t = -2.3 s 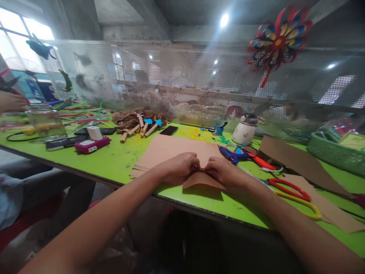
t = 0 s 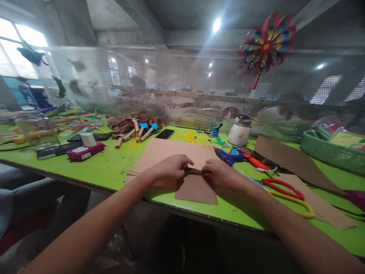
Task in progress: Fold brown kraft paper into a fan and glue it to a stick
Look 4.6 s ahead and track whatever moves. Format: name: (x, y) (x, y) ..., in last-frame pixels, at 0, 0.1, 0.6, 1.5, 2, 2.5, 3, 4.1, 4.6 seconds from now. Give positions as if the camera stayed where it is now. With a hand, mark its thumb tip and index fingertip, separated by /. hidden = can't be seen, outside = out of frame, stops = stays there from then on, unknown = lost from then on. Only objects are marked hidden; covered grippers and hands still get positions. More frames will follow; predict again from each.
pleated brown kraft paper sheet: (196, 186) (193, 184) (193, 181) (198, 184) (197, 185) (200, 182) (204, 180) (203, 178) (208, 189)
left hand: (184, 171)/(192, 167) (187, 162)/(194, 159) (197, 163)/(193, 170) (200, 168)/(196, 174) (200, 170)/(200, 174) (200, 167)/(202, 170) (198, 169)/(196, 173) (192, 167)/(190, 170) (194, 176)/(199, 176)
right hand: (206, 174)/(203, 176) (205, 174)/(203, 176) (205, 172)/(199, 169) (203, 163)/(213, 174) (202, 171)/(203, 177) (204, 166)/(206, 171) (208, 162)/(216, 168) (213, 153)/(210, 156) (213, 190)/(198, 177)

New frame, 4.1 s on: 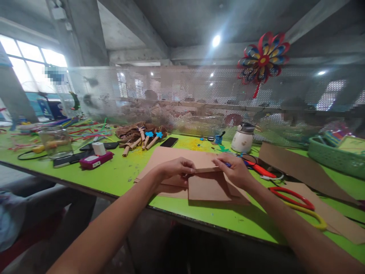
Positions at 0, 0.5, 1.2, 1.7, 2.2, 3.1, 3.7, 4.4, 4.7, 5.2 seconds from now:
pleated brown kraft paper sheet: (208, 185) (213, 196) (207, 186) (202, 193) (203, 192) (203, 188) (201, 189) (199, 189) (198, 190) (203, 181)
left hand: (196, 175)/(195, 177) (199, 183)/(204, 183) (196, 157)/(196, 162) (201, 179)/(197, 185) (202, 180)/(202, 179) (185, 181)/(196, 180) (192, 178)/(192, 179) (185, 180)/(189, 183) (185, 178)/(190, 180) (198, 159)/(196, 166)
right hand: (216, 161)/(214, 163) (217, 196)/(203, 184) (212, 174)/(212, 182) (205, 179)/(206, 182) (204, 180)/(204, 183) (215, 182)/(214, 184) (208, 182)/(209, 182) (216, 183)/(211, 184) (213, 181)/(206, 182) (213, 171)/(202, 169)

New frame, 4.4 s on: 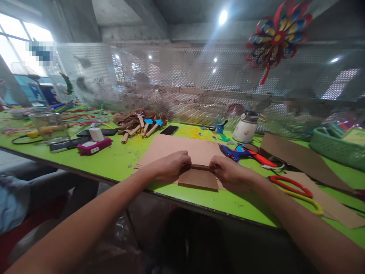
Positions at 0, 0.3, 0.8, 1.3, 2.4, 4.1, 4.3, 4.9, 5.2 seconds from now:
pleated brown kraft paper sheet: (198, 177) (197, 177) (203, 169) (205, 167) (211, 168) (209, 171) (208, 172) (215, 159) (226, 167)
left hand: (185, 168)/(189, 170) (185, 165)/(190, 168) (199, 147)/(197, 154) (204, 154)/(204, 162) (207, 157)/(208, 160) (199, 163)/(197, 167) (198, 162)/(195, 166) (201, 152)/(193, 159) (207, 160)/(204, 169)
right hand: (216, 171)/(211, 172) (213, 169)/(206, 169) (213, 159)/(203, 157) (213, 156)/(207, 153) (214, 157)/(215, 160) (215, 160)/(220, 169) (218, 163)/(216, 168) (233, 142)/(224, 144) (224, 161)/(208, 155)

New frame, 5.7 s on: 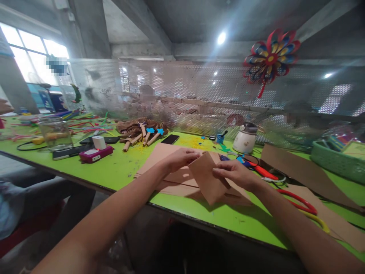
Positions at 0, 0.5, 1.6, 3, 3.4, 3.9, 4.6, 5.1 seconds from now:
pleated brown kraft paper sheet: (208, 177) (206, 190) (202, 188) (202, 185) stops
left hand: (202, 156)/(203, 161) (203, 175)/(204, 176) (200, 179)/(201, 178) (187, 177)/(195, 181) (192, 179)/(194, 180) (201, 177)/(198, 178) (191, 185)/(198, 181) (187, 179)/(199, 179)
right hand: (214, 172)/(216, 179) (206, 178)/(205, 181) (208, 179)/(207, 180) (213, 184)/(209, 183) (212, 184)/(211, 184) (204, 176)/(206, 179) (212, 183)/(210, 183) (213, 185)/(210, 184)

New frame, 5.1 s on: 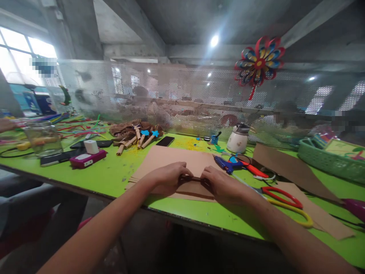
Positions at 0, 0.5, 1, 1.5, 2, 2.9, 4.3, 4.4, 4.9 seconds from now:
pleated brown kraft paper sheet: (196, 186) (193, 187) (194, 183) (203, 177) (204, 181) (203, 182) (207, 172) (208, 170) (218, 176)
left hand: (182, 181)/(193, 180) (186, 175)/(192, 177) (196, 170)/(196, 177) (204, 169)/(202, 175) (205, 171)/(208, 177) (206, 173)/(205, 178) (200, 167)/(192, 175) (199, 165)/(192, 173) (201, 175)/(206, 179)
right hand: (207, 185)/(205, 185) (208, 185)/(204, 184) (203, 174)/(199, 174) (208, 162)/(206, 167) (207, 165)/(206, 170) (206, 165)/(208, 172) (216, 156)/(214, 160) (218, 155)/(215, 158) (216, 177)/(206, 172)

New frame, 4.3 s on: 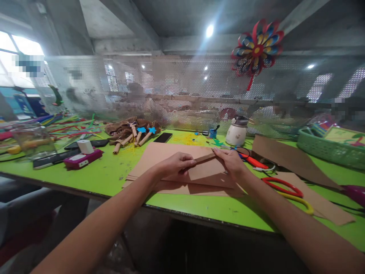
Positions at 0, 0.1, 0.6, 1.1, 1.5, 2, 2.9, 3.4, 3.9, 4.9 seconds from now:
pleated brown kraft paper sheet: (205, 167) (206, 165) (216, 170) (201, 166) (199, 182) (197, 183) (197, 182) stops
left hand: (197, 163)/(190, 171) (196, 160)/(190, 169) (199, 171)/(204, 174) (187, 148)/(189, 153) (198, 171)/(200, 173) (198, 175)/(196, 175) (189, 174)/(193, 176) (182, 176)/(189, 176) (186, 177)/(189, 177) (180, 175)/(189, 175)
right hand: (214, 150)/(212, 154) (216, 149)/(213, 152) (214, 172)/(204, 166) (208, 166)/(203, 167) (201, 173)/(199, 178) (199, 174)/(200, 176) (205, 177)/(204, 179) (212, 178)/(207, 179) (211, 180)/(208, 180) (209, 181)/(210, 181)

